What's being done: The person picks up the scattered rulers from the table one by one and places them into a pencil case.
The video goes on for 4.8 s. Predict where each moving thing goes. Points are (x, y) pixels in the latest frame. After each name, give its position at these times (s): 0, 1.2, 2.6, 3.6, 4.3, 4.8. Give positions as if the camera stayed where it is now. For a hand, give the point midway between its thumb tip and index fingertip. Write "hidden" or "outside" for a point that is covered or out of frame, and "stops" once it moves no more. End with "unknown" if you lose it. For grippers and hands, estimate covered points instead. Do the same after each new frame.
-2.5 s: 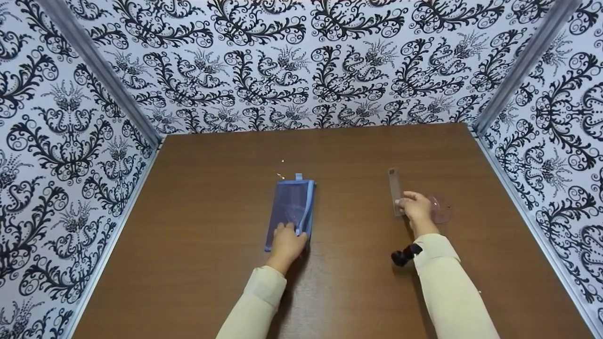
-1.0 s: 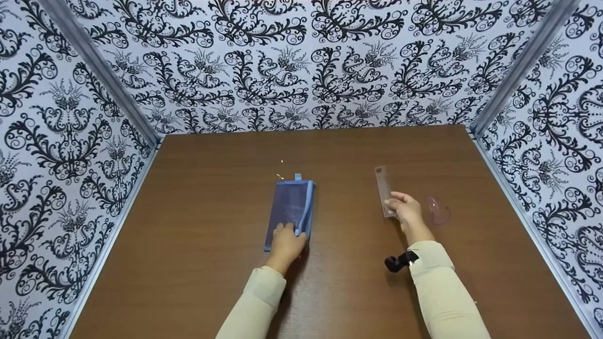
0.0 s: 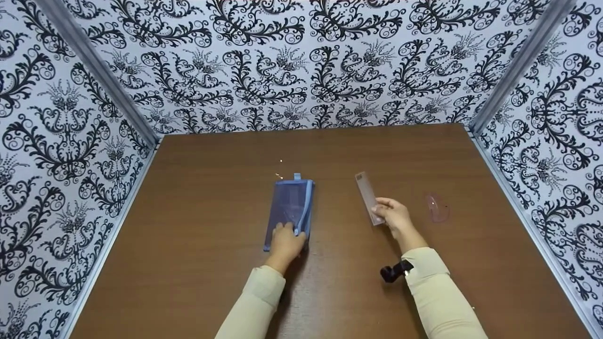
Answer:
clear straight ruler: (369, 199) (352, 209) (327, 216) (311, 215) (304, 214) (301, 214)
right hand: (376, 207) (359, 218) (335, 223) (319, 223) (313, 221) (310, 220)

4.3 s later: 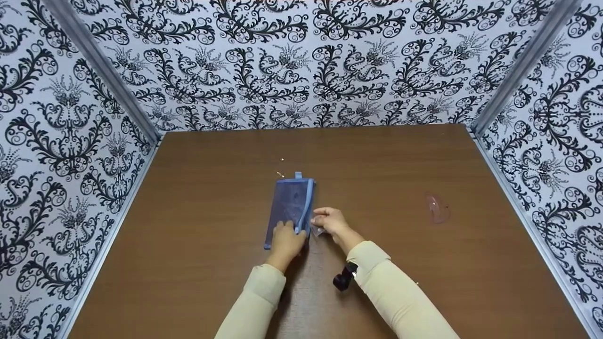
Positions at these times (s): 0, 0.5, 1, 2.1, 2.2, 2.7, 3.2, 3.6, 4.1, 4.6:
clear straight ruler: (305, 213) (302, 213) (301, 213) (297, 211) (297, 211) (293, 210) (293, 210) hidden hidden hidden
right hand: (314, 220) (310, 219) (309, 220) (305, 223) (304, 224) (303, 225) (305, 219) (312, 218) (318, 215) (321, 212)

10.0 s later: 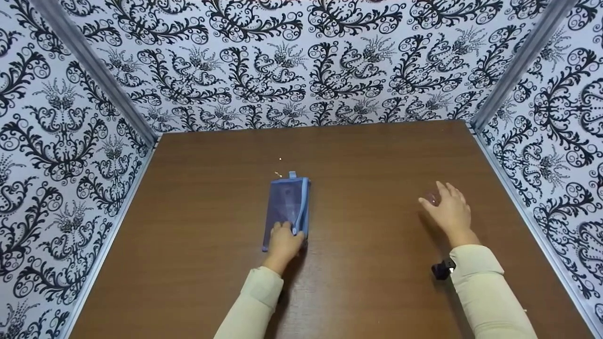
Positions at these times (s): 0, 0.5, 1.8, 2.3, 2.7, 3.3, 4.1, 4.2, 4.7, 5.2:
right hand: (431, 193) (436, 196) (445, 200) (445, 202) stops

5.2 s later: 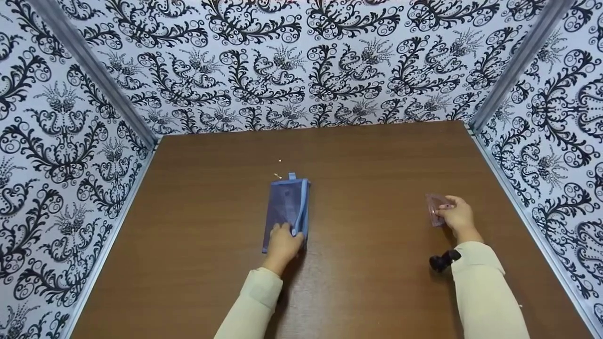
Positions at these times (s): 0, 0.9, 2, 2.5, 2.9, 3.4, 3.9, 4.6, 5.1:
pink transparent protractor: (438, 209) (431, 206) (409, 202) (396, 200) (387, 200) (378, 201) (367, 202) (353, 203) (342, 205)
right hand: (443, 207) (435, 205) (414, 201) (402, 198) (394, 199) (384, 200) (372, 202) (359, 202) (348, 204)

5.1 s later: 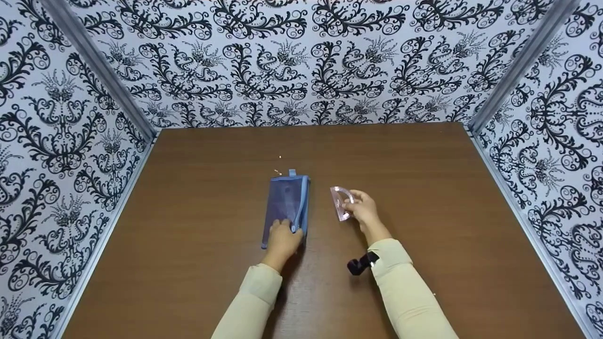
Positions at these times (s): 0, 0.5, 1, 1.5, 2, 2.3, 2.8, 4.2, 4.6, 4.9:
pink transparent protractor: (342, 202) (332, 205) (324, 207) (317, 209) (311, 211) (309, 212) (306, 213) hidden (298, 213) (298, 213)
right hand: (348, 202) (336, 204) (329, 207) (320, 209) (314, 211) stops

